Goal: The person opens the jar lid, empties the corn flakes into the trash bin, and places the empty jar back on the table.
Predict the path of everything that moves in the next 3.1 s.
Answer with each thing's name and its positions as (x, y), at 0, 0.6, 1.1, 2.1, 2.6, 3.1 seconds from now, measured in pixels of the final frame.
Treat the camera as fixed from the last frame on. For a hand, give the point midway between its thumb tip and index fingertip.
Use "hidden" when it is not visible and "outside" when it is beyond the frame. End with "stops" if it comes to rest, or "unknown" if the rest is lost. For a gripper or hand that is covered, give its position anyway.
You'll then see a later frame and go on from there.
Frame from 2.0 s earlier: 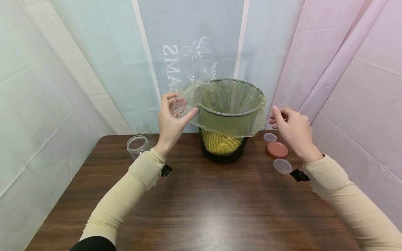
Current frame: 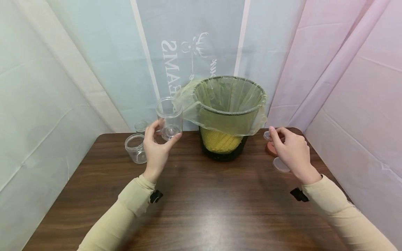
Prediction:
tall clear plastic jar: (170, 119) (164, 130) (159, 140) (141, 156) (136, 161) (132, 164)
left hand: (173, 128) (170, 137) (165, 146) (145, 162) (139, 167) (136, 171)
right hand: (274, 133) (278, 140) (277, 145) (281, 155) (284, 157) (286, 159)

